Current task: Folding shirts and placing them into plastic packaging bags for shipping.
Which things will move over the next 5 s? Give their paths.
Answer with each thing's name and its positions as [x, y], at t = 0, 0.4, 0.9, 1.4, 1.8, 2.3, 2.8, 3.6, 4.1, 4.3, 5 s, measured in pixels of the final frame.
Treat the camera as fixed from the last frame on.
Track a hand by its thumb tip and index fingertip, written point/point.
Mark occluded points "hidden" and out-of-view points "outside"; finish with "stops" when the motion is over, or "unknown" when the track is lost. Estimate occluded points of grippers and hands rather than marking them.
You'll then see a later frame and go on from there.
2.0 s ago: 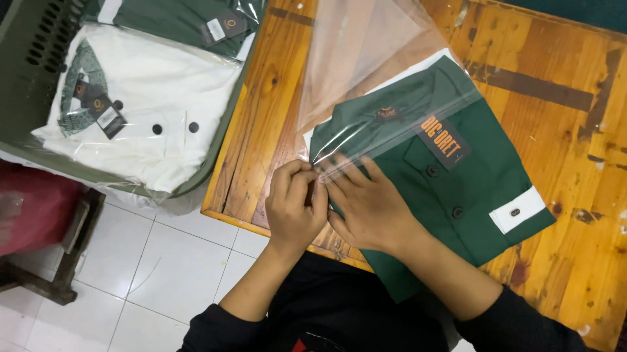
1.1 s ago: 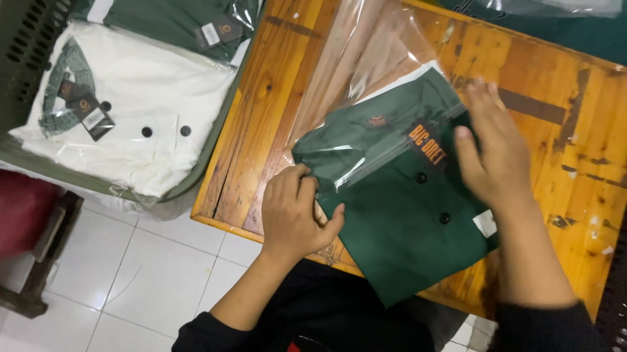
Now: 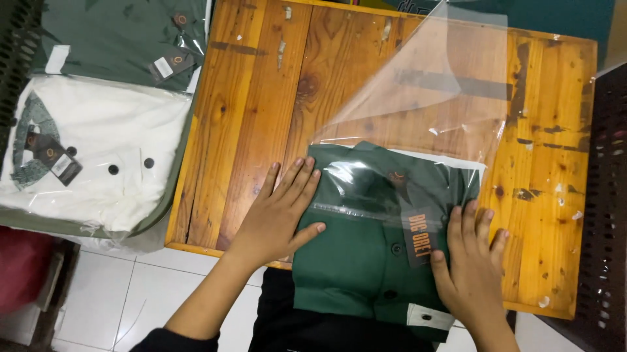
folded green and white shirt: [382, 235] [383, 236] [392, 193] [387, 223] [395, 177] [388, 204] [396, 204] [402, 132] [402, 123] [401, 146] [399, 153]
clear plastic packaging bag: [416, 127] [413, 140] [423, 88] [408, 117] [416, 90] [410, 123] [416, 123] [411, 85] [409, 82] [413, 98] [408, 97]
left hand: [326, 225]/[320, 170] [326, 233]/[321, 183] [332, 183]/[317, 131] [319, 222]/[308, 176] [329, 177]/[319, 131] [324, 231]/[312, 181] [325, 242]/[317, 179] [332, 198]/[325, 125] [332, 181]/[320, 124] [334, 221]/[318, 154] [313, 156]/[310, 157]
right hand: [434, 248]/[456, 208] [431, 266]/[454, 225] [463, 209]/[478, 175] [460, 256]/[473, 220] [464, 212]/[479, 174] [458, 246]/[467, 236] [433, 266]/[466, 218] [432, 233]/[478, 157] [434, 217]/[470, 154] [437, 251]/[478, 183] [482, 188]/[479, 183]

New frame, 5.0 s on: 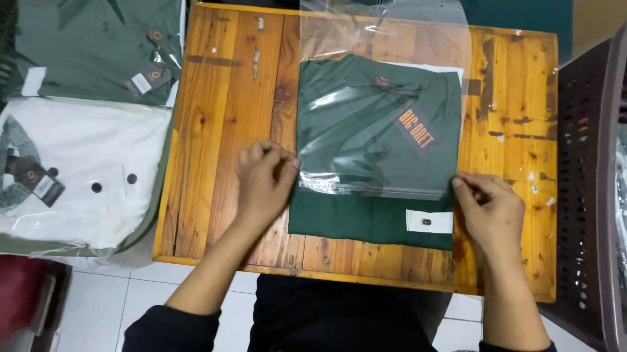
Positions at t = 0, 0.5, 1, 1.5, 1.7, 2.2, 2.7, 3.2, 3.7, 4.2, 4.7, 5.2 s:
folded green and white shirt: [377, 154] [388, 225] [387, 236] [393, 203] [391, 204] [389, 201] [386, 207] [389, 175] [396, 118] [405, 100] [408, 121] [409, 120]
clear plastic packaging bag: [381, 100] [394, 164] [395, 183] [403, 140] [402, 142] [400, 140] [389, 186] [392, 155] [397, 109] [405, 104] [407, 137] [410, 132]
left hand: [294, 162]/[292, 163] [298, 261]/[296, 226] [298, 265]/[304, 251] [304, 215]/[311, 205] [308, 188]/[309, 192] [310, 189]/[318, 176] [306, 254]/[307, 213] [310, 214]/[303, 183] [316, 175]/[314, 138] [324, 163]/[311, 125] [363, 219]/[362, 176] [382, 229]/[387, 225]
right hand: [459, 182]/[456, 177] [475, 280]/[491, 249] [465, 307]/[468, 291] [479, 250]/[473, 231] [490, 224]/[481, 226] [484, 231]/[476, 218] [462, 295]/[468, 263] [480, 256]/[469, 245] [477, 205]/[468, 200] [495, 190]/[483, 175] [506, 227]/[510, 208] [497, 258]/[512, 240]

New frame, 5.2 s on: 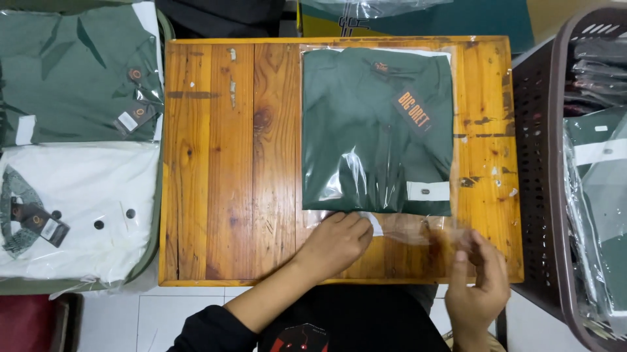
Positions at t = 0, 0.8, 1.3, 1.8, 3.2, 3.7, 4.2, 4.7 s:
folded green and white shirt: [377, 132] [381, 135] [366, 175] [377, 180] [368, 185] [368, 184] [369, 189] [367, 202]
clear plastic packaging bag: [379, 144] [384, 150] [376, 182] [386, 184] [372, 189] [374, 189] [376, 193] [379, 202]
left hand: [363, 233]/[367, 229] [403, 247]/[402, 224] [332, 76]/[332, 58] [362, 89]/[362, 79] [265, 173]/[256, 171] [266, 181]/[263, 187] [304, 208]/[297, 172] [347, 192]/[335, 170]
right hand: [462, 251]/[474, 234] [338, 191]/[342, 151] [374, 248]/[348, 222] [347, 256]/[327, 221] [381, 267]/[347, 251] [382, 281]/[344, 272] [402, 282]/[385, 253] [500, 302]/[468, 296]

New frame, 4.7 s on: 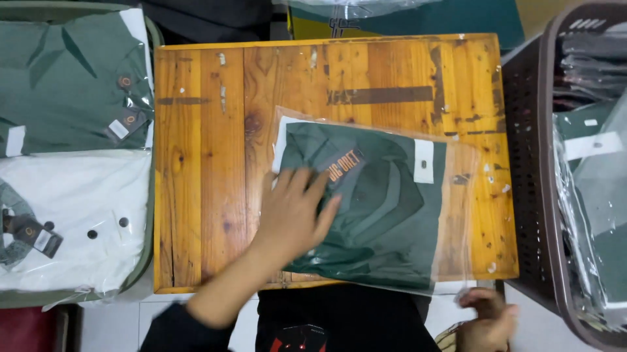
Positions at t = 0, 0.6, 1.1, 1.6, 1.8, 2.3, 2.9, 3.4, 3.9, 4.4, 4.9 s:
folded green and white shirt: [361, 203] [362, 209] [395, 163] [421, 103] [415, 106] [399, 113] [388, 25] [341, 130] [339, 162] [350, 113] [345, 110]
clear plastic packaging bag: [372, 203] [375, 210] [406, 147] [434, 83] [429, 85] [414, 92] outside [343, 137] [344, 181] [352, 129] [354, 123]
thin adhesive backing strip: hidden hidden hidden outside outside outside outside [380, 137] [344, 277] [359, 222] [379, 221]
left hand: [340, 195]/[328, 172] [404, 139]/[407, 140] [378, 62]/[370, 69] [285, 5]/[284, 14] [278, 12]/outside [287, 23]/[291, 6] outside [261, 180]/[261, 174] [273, 218]/[276, 185] [329, 171]/[324, 136] [292, 226]/[296, 200]
right hand: [497, 299]/[466, 293] [433, 281]/[417, 291] [529, 196]/[519, 206] outside/[621, 102] outside/[609, 99] [602, 77]/[587, 69] outside [464, 198]/[448, 202] [431, 217]/[416, 186] [389, 159]/[386, 126] [314, 249]/[306, 234]

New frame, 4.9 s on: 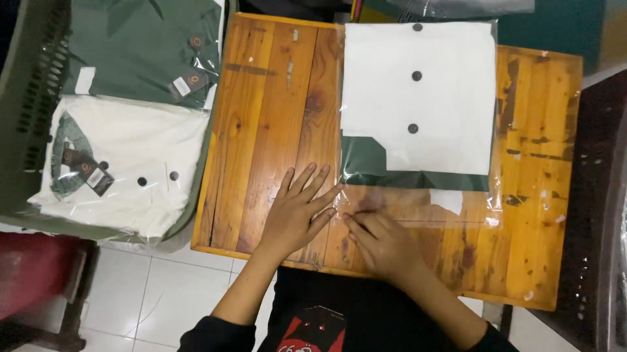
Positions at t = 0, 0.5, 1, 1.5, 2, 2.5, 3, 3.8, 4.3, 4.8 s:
left hand: [335, 212]/[344, 187] [331, 205]/[340, 183] [329, 214]/[339, 195] [323, 220]/[339, 215] stops
right hand: [350, 238]/[345, 222] [345, 250]/[341, 237] [353, 244]/[354, 239] [338, 236]/[335, 221] [340, 238]/[336, 224] [343, 237]/[338, 221] [338, 235]/[336, 216] [345, 233]/[344, 224] [336, 225]/[337, 219] [351, 246]/[350, 243]

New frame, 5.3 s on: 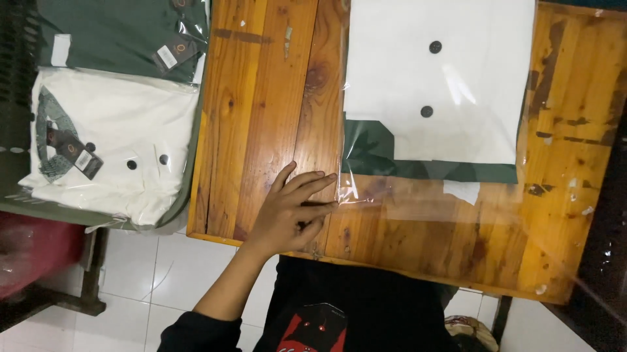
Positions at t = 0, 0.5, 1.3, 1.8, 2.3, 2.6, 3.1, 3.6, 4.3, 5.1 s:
clear plastic packaging bag: [433, 102] [433, 100] [430, 105] [433, 96] [433, 94] [432, 94] [435, 90] stops
left hand: [322, 212]/[340, 206] [324, 192]/[338, 181] [330, 185]/[338, 188] [356, 244]/[361, 191] [349, 227]/[369, 203] [361, 225]/[365, 216] [337, 188]/[342, 193] [354, 208]/[348, 191] [349, 189]/[342, 157] [346, 175]/[350, 159]

